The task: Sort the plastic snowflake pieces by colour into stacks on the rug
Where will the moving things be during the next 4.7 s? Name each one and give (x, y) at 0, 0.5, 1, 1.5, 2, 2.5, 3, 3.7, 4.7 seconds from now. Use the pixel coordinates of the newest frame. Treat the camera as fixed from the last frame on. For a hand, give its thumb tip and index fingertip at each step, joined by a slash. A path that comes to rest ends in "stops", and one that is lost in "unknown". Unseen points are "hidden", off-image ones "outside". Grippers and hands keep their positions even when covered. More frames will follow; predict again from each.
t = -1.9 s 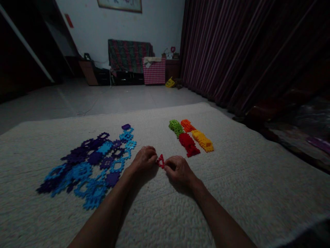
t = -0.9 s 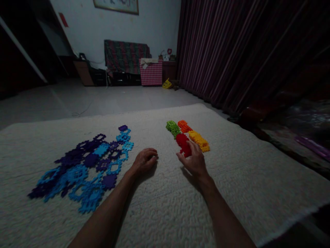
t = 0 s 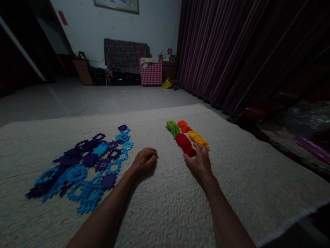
small bunch of light blue frame pieces: hidden hidden hidden hidden hidden hidden (120, 136) (137, 141) (147, 147)
light blue frame piece: hidden hidden hidden hidden hidden hidden hidden (121, 127) (133, 135)
light blue solid square piece: (101, 149) (101, 149) (101, 149) (101, 149) (101, 149) (101, 149) hidden hidden (119, 140)
left hand: (155, 157)/(158, 157) (152, 155)/(155, 154) (151, 164)/(151, 171) (108, 161)/(112, 154) (100, 159)/(98, 153) (113, 156)/(113, 151) (122, 139)/(118, 134) (127, 134)/(130, 131) (123, 144)/(122, 135)
right hand: (186, 152)/(192, 143) (169, 158)/(166, 153) (169, 160)/(166, 158) (169, 160)/(167, 158) (169, 159)/(167, 158) (167, 157)/(165, 156) (150, 147)/(147, 145) (152, 146)/(147, 145) (148, 149)/(145, 141)

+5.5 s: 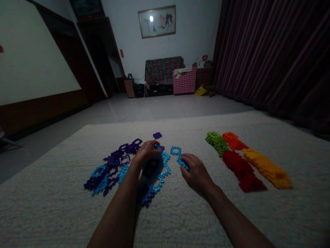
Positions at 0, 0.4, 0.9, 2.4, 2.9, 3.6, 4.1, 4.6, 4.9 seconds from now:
small bunch of light blue frame pieces: (183, 162) (183, 162) (187, 158) (198, 152) stops
light blue solid square piece: (157, 147) (167, 152) (167, 146) (180, 136) stops
light blue frame piece: hidden hidden hidden hidden (157, 183) (153, 185) (158, 175) (178, 153) (180, 153)
left hand: (159, 152)/(160, 145) (170, 160)/(165, 150) (171, 152)/(168, 140) (171, 157)/(172, 154) (154, 150)/(159, 148) (148, 158)/(152, 157) (148, 157)/(152, 157) (146, 155)/(151, 153) (143, 168)/(147, 156)
right hand: (183, 166)/(180, 160) (184, 165)/(180, 159) (189, 162)/(184, 156) (178, 171)/(174, 168) (172, 176)/(166, 165) (158, 190)/(148, 177) (166, 182)/(155, 172) (174, 159)/(173, 149) (163, 173)/(155, 162)

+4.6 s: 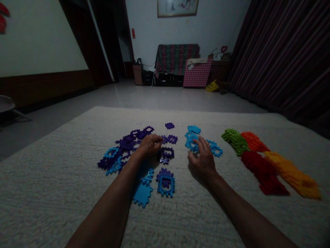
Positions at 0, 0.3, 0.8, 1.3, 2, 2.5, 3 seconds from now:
light blue solid square piece: hidden (155, 148) (153, 150) (166, 149) (201, 145) stops
bunch of light blue snowflake pieces: hidden hidden hidden hidden hidden (111, 159) (119, 164)
left hand: (160, 144)/(164, 142) (155, 156)/(159, 145) (155, 146)/(157, 144) (168, 144)/(169, 139) (159, 137)/(160, 135) (153, 139)/(158, 136) (115, 149)/(119, 142)
right hand: (190, 152)/(190, 141) (178, 164)/(171, 152) (176, 167)/(167, 158) (174, 163)/(171, 157) (198, 145)/(197, 139) (184, 155)/(180, 153) (165, 159)/(161, 153)

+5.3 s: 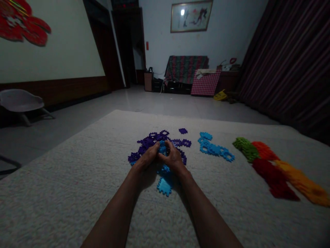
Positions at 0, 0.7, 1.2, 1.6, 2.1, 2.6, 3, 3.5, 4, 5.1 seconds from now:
bunch of light blue snowflake pieces: (163, 149) (191, 144) (216, 160) (216, 160) (216, 160) (216, 160) (216, 160) (216, 160) (216, 160) hidden
handful of light blue snowflake pieces: hidden (166, 179) (166, 179) (164, 178) (167, 173) (165, 170) (161, 167) (166, 161) (179, 155) hidden
left hand: (161, 144)/(163, 149) (152, 140)/(154, 144) unknown
right hand: (158, 153)/(162, 142) (187, 148)/(191, 137) (175, 168)/(171, 163) (165, 194)/(163, 163) (172, 185)/(165, 167) (169, 183)/(163, 160) (164, 178)/(159, 156) (162, 169)/(163, 159) (172, 161)/(175, 153) unknown

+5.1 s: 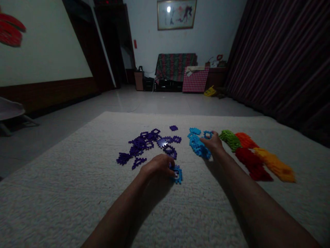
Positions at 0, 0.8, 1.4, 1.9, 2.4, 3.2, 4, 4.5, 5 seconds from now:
light blue solid square piece: (195, 131) (195, 131) (195, 131) (195, 131) (202, 135) (204, 138) (208, 140) stops
light blue frame piece: (177, 174) (187, 145) hidden hidden hidden hidden hidden hidden hidden
heap of light blue snowflake pieces: hidden (204, 146) (199, 148) (196, 152) (198, 153) (203, 156) (204, 158) (211, 158) (213, 160)
left hand: (174, 175)/(174, 169) (177, 146)/(177, 145) (186, 170)/(186, 157) (181, 145)/(184, 142) (202, 131)/(201, 133) (200, 139)/(199, 136) unknown

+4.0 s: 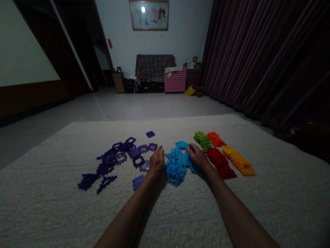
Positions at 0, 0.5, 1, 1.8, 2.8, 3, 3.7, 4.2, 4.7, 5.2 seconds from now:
light blue frame piece: hidden hidden hidden hidden hidden (183, 154) (179, 147) (178, 150) (182, 138) (182, 139)
right hand: (188, 149)/(186, 145) (192, 152)/(190, 147) (182, 143)/(183, 138) (182, 145)/(177, 137) (183, 143)/(179, 139) (185, 143)/(181, 139) (184, 146)/(181, 144) (183, 155)/(176, 148) (185, 142)/(180, 136) (185, 144)/(180, 138)

